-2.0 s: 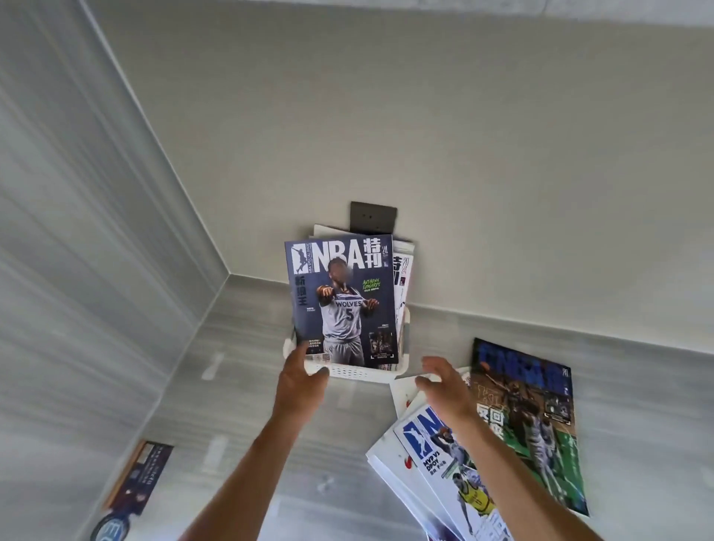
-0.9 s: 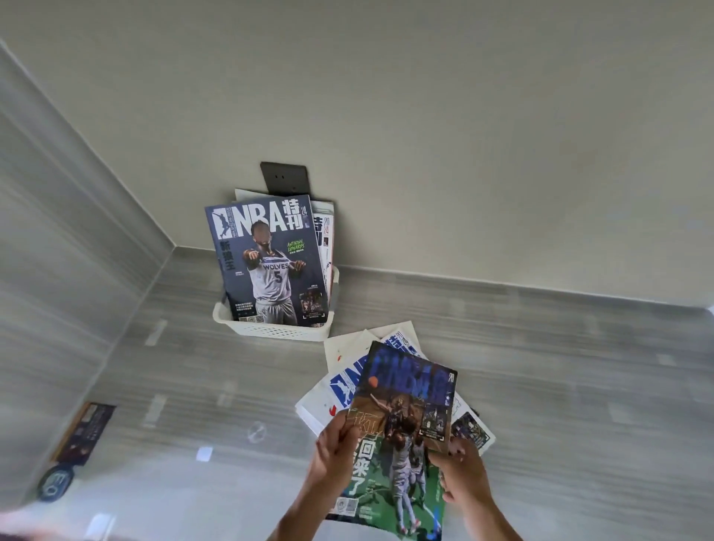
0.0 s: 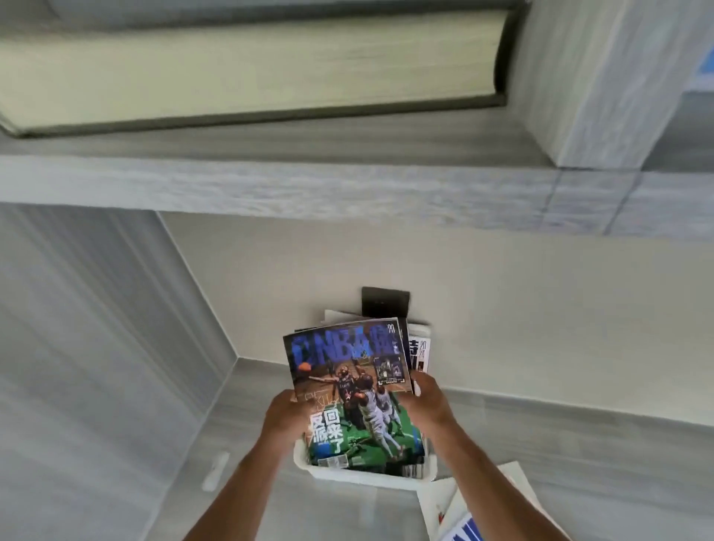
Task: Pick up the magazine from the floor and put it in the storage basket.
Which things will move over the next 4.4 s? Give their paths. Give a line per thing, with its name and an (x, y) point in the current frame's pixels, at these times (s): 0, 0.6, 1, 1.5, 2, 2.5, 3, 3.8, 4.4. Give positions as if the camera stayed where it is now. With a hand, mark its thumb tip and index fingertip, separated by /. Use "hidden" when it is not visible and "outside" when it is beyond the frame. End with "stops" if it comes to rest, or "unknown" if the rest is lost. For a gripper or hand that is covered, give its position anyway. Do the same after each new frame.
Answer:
dark NBA magazine with green court cover: (356, 396) (360, 396) (372, 401) (376, 394) (376, 394) (376, 394) (376, 394) hidden hidden
white NBA magazine: (469, 531) (469, 531) (469, 531) outside outside outside outside (349, 429) (364, 405)
left hand: (312, 400)/(315, 398) (315, 388)/(317, 379) (331, 433)/(324, 398) outside outside outside (364, 528)/(371, 495) (295, 413)/(298, 402) (332, 406)/(324, 386)
right hand: (396, 393)/(400, 376) (409, 383)/(408, 380) (431, 443)/(438, 410) outside outside outside (470, 518)/(438, 519) (413, 432)/(407, 425) (402, 419)/(411, 399)

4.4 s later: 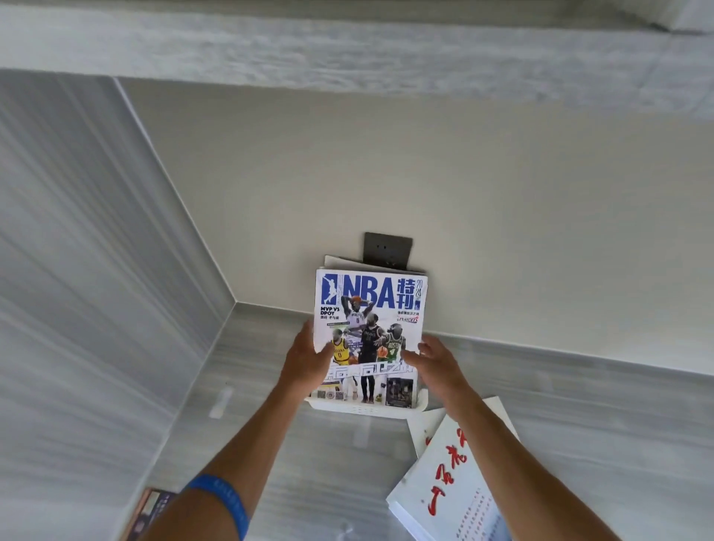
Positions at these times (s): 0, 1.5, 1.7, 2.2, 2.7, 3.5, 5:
white NBA magazine: (367, 340) (404, 347) (404, 347) (404, 347) (404, 347) (404, 347) hidden
white magazine with green landscape cover: (460, 496) outside (523, 535) (441, 461) (377, 371) (370, 320) (379, 341)
white magazine with purple street-lamp cover: hidden hidden hidden (467, 520) (467, 520) (467, 520) outside
left hand: (334, 344)/(326, 326) outside outside/(457, 530) (427, 471)/(361, 416) (369, 386)/(326, 338) (358, 349)/(338, 305) outside/(460, 512)
right hand: (399, 356)/(407, 340) (575, 536)/outside (557, 522)/(554, 520) (459, 468)/(462, 431) (420, 382)/(414, 352) (409, 358)/(409, 344) outside

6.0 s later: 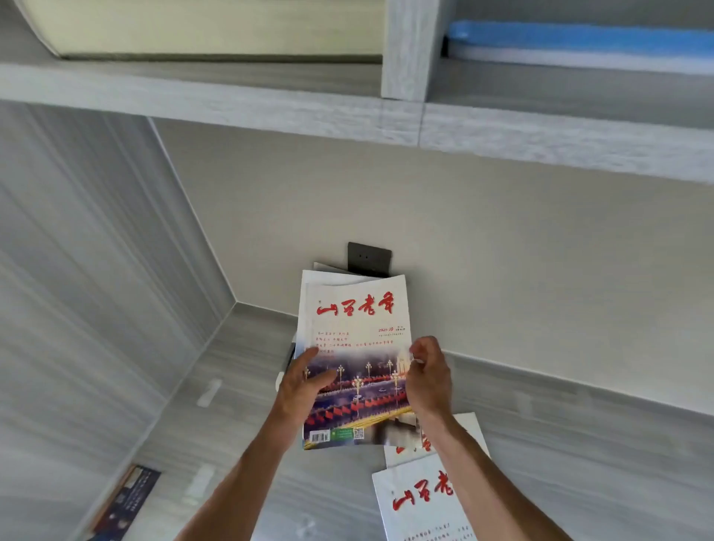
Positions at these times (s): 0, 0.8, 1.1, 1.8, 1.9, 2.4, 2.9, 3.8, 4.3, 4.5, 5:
white magazine with purple street-lamp cover: (358, 366) (350, 331) (346, 334) (347, 337) (347, 337) (347, 337) (347, 337) hidden hidden hidden hidden
white magazine with green landscape cover: (426, 513) (426, 513) (426, 513) outside outside outside (378, 476) (346, 334) stops
white and pink magazine: (463, 437) (463, 437) (463, 437) (463, 437) (463, 437) (463, 437) (463, 437) (463, 437) (463, 437) (447, 510) outside
left hand: (340, 372)/(327, 351) (329, 356)/(321, 322) (320, 353)/(318, 329) outside/(386, 516) outside outside/(399, 540) (372, 494)/(358, 450) (310, 350)/(310, 318) (332, 475)/(334, 440) outside/(391, 525) outside/(425, 537)
right hand: (416, 365)/(407, 349) (367, 364)/(378, 334) (367, 360)/(378, 335) outside/(485, 515) outside outside (420, 502)/(426, 499) (373, 395)/(372, 361) (429, 469)/(430, 443) outside/(489, 516) outside

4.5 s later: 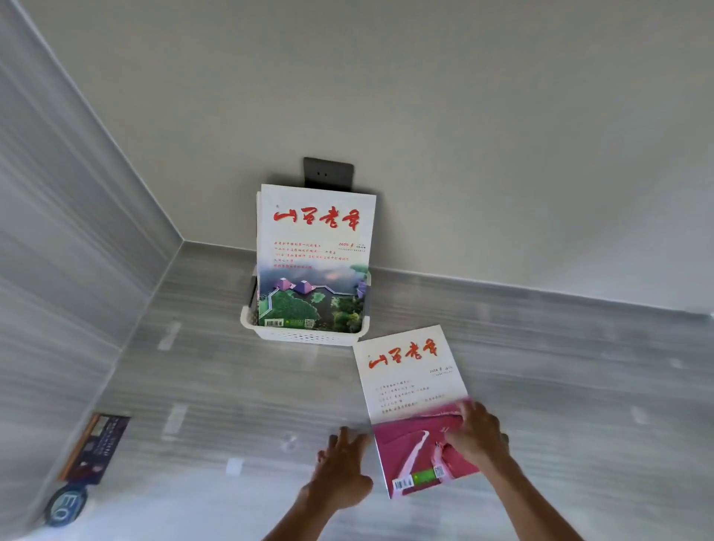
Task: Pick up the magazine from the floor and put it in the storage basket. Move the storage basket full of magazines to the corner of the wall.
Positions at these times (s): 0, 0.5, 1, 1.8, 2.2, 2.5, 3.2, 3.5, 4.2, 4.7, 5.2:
white magazine with green landscape cover: (315, 261) (315, 261) (315, 261) (315, 261) (315, 261) (371, 258) (423, 346) (421, 335) hidden hidden hidden
white and pink magazine: (418, 409) (438, 441) (425, 363) (297, 253) (298, 251) (308, 279) (350, 380) (348, 382) (374, 397) (372, 411) (367, 417)
white perforated storage basket: (306, 335) (306, 335) (306, 335) (306, 335) (312, 335) (322, 369) (377, 492) (368, 479) stops
left hand: (365, 467)/(369, 429) (399, 453)/(400, 433) (360, 382)/(368, 361) (279, 301)/(269, 286) (297, 354)/(298, 326) (309, 393)/(309, 353) (347, 494)/(350, 474) (315, 421)/(296, 381) (337, 403)/(324, 372) (327, 427)/(306, 372) (328, 433)/(307, 370)
right hand: (448, 434)/(455, 409) (484, 486)/(491, 473) (444, 407)/(445, 395) (353, 323)/(353, 300) (357, 360)/(351, 329) (369, 393)/(363, 365) (426, 507)/(415, 479) (415, 378)/(432, 344) (396, 400)/(402, 360) (405, 424)/(408, 370) (409, 448)/(413, 394)

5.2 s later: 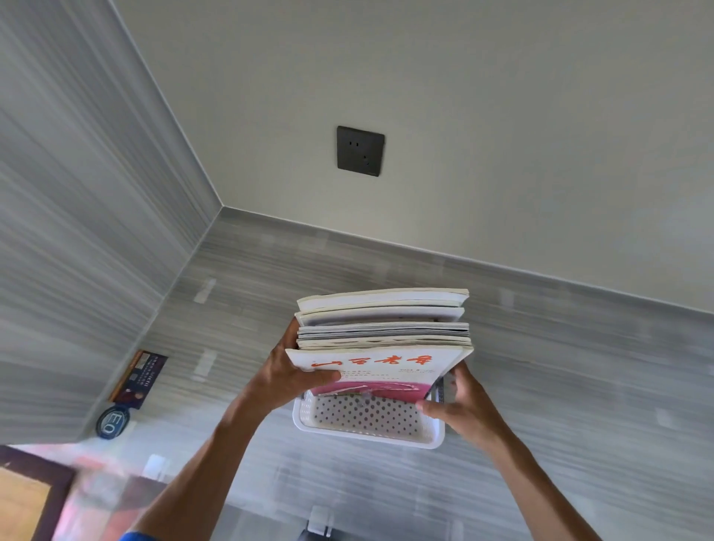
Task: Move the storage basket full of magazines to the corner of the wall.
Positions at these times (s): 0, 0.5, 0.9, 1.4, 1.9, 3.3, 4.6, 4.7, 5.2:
white and pink magazine: (376, 373) (379, 389) (382, 401) (380, 394) (357, 413) (107, 343) (92, 346) (90, 346) (75, 352)
white perforated storage basket: (368, 418) (368, 418) (372, 427) (368, 425) (355, 453) (127, 369) (131, 380) (127, 381) (116, 386)
left hand: (338, 382)/(324, 325) (338, 393)/(327, 353) (341, 410)/(333, 360) (338, 403)/(336, 366) (319, 438)/(295, 395) (80, 384)/(37, 397) (70, 403)/(32, 410) (68, 402)/(30, 404) (57, 409)/(13, 404)
right hand: (414, 406)/(422, 359) (410, 400)/(418, 372) (410, 418)/(424, 395) (408, 406)/(410, 377) (389, 416)/(384, 387) (139, 312)/(120, 309) (119, 319)/(131, 280) (109, 320)/(122, 274) (84, 299)/(9, 251)

